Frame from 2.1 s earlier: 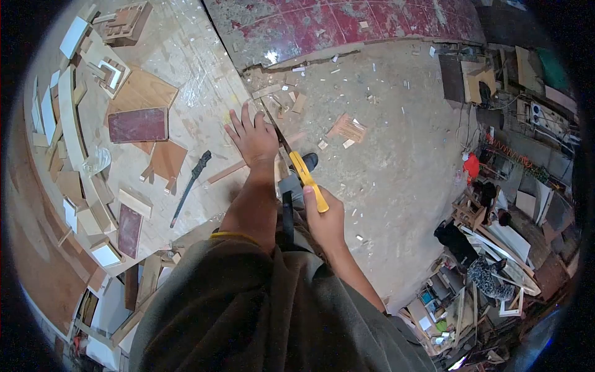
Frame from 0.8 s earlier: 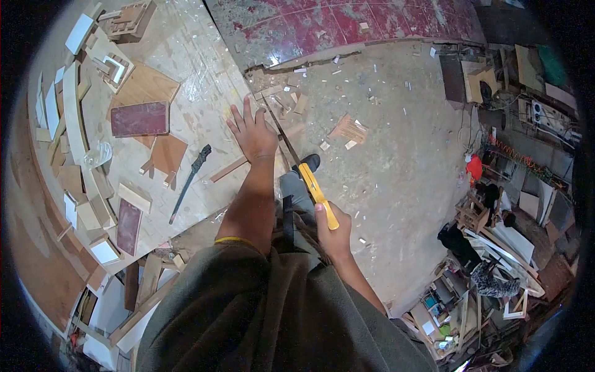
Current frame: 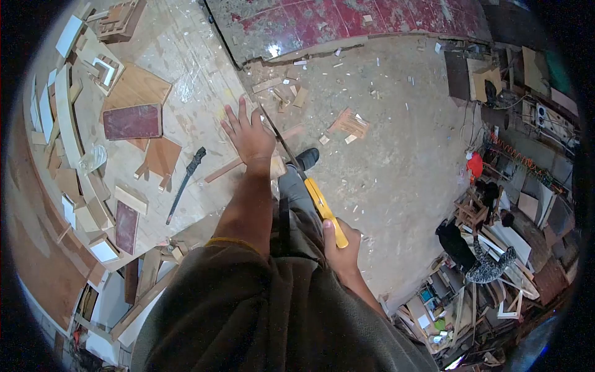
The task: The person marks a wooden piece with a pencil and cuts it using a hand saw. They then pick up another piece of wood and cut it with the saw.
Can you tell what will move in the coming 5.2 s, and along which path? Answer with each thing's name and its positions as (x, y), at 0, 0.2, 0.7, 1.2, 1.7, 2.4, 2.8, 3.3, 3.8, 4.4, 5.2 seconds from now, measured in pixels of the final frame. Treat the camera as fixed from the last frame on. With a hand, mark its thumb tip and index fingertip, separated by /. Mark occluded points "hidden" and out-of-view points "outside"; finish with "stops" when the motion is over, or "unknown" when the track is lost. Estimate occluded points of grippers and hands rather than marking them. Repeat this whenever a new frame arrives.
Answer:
hand saw with yellow handle: (304, 177) (305, 187) (311, 189) (313, 194) (303, 180) (303, 179) (295, 164) (296, 166) (294, 164) (298, 169) (299, 175)
right hand: (322, 224)/(323, 233) (322, 236)/(325, 243) (331, 235)/(333, 247) (333, 242)/(335, 250) (321, 223)/(323, 233) (318, 222)/(317, 227) (309, 201)/(308, 208) (311, 206)/(310, 215) (307, 206)/(310, 211) (313, 207)/(316, 215) (316, 219)/(321, 229)

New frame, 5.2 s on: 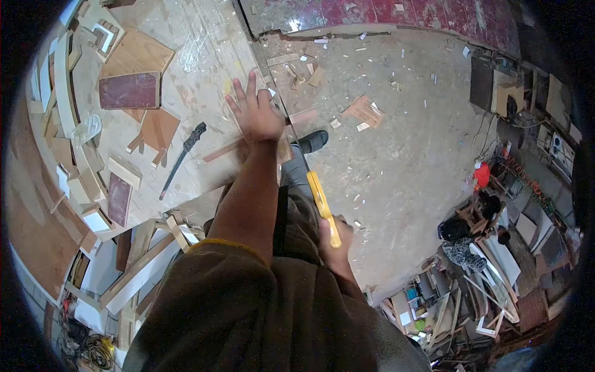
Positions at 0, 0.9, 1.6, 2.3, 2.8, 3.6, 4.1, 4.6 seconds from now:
hand saw with yellow handle: (307, 167) (304, 155) (309, 174) (311, 177) (303, 160) (310, 171) (315, 183) (306, 160)
right hand: (320, 219)/(323, 229) (313, 204)/(316, 216) (318, 223)/(319, 228) (323, 224)/(321, 233) (313, 214)/(312, 217) (320, 223)/(319, 223) (326, 235)/(322, 239) (326, 207)/(323, 218)

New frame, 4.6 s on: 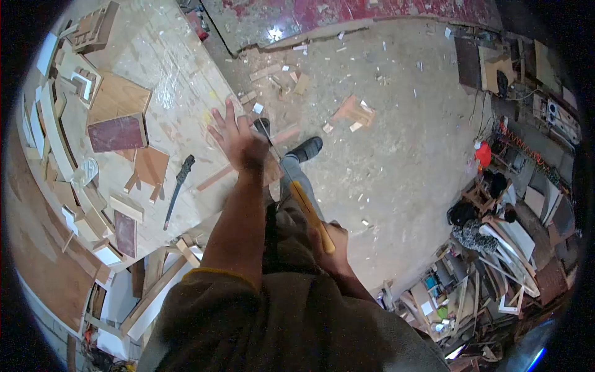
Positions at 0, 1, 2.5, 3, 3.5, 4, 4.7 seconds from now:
hand saw with yellow handle: (292, 180) (308, 203) (304, 189) (304, 192) (326, 228) (355, 313) (401, 317)
thin reddish wooden strip: (230, 169) (231, 169) (229, 166) (222, 187) (286, 147) (317, 198) (323, 278)
left hand: (247, 121)/(248, 117) (247, 127)/(247, 121) (254, 129)/(254, 124) (266, 142)/(260, 131) (280, 159)/(270, 146) (286, 225)/(292, 222) (291, 305)/(293, 271)
right hand: (317, 224)/(316, 234) (322, 250)/(324, 249) (326, 231)/(324, 240) (327, 235)/(324, 241) (343, 283)/(347, 282) (356, 360)/(376, 352) outside/(380, 350)

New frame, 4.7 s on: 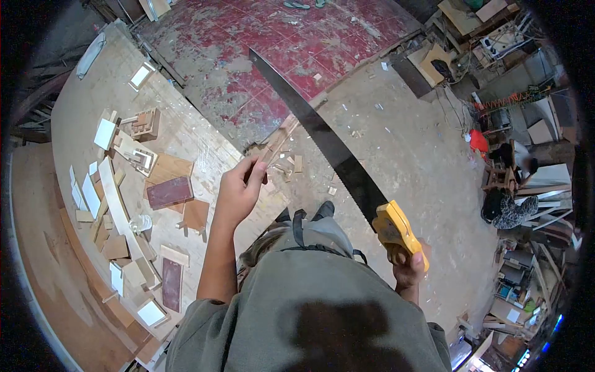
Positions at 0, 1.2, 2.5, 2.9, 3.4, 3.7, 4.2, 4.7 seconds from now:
hand saw with yellow handle: (355, 179) (313, 195) (315, 212) (315, 213) (315, 215) (312, 213) (316, 218) (315, 220)
thin reddish wooden strip: (273, 149) (268, 184) (253, 207) (255, 206) (257, 206) stops
left hand: (263, 164)/(265, 160) (271, 184)/(269, 178) (258, 177)/(257, 170) (258, 174)/(256, 170) (260, 175)/(258, 170) (260, 176)/(259, 171) (264, 177)/(261, 174) (263, 178)/(262, 175)
right hand: (418, 257)/(399, 259) (344, 221)/(343, 230) (339, 238)/(346, 241) (341, 238)/(343, 240) (338, 238)/(344, 241) (335, 235)/(339, 241) (339, 242)/(342, 243) (337, 244)/(339, 244)

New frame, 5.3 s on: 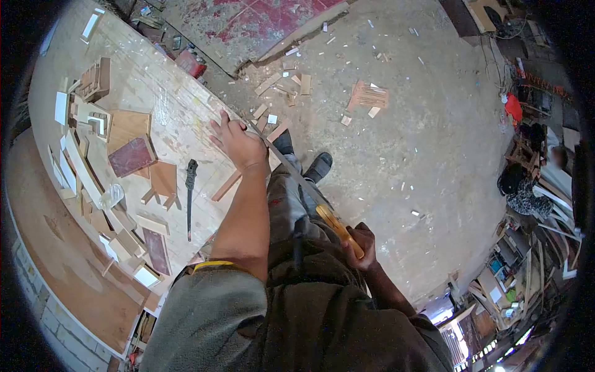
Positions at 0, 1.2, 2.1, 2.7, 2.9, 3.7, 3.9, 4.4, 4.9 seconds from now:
hand saw with yellow handle: (313, 200) (323, 205) (330, 195) (330, 200) (328, 200) (318, 196) (320, 190) (310, 192) (306, 185)
left hand: (242, 128)/(243, 128) (242, 127)/(242, 124) (249, 117)/(245, 114) (253, 127)/(240, 109) (252, 127)/(228, 111) stops
right hand: (341, 242)/(346, 243) (350, 244)/(353, 243) (361, 238)/(365, 241) (360, 242)/(361, 240) (357, 248)/(354, 236) (346, 246)/(350, 247) (345, 243)/(349, 239) (338, 248)/(338, 242) (327, 239)/(332, 235)

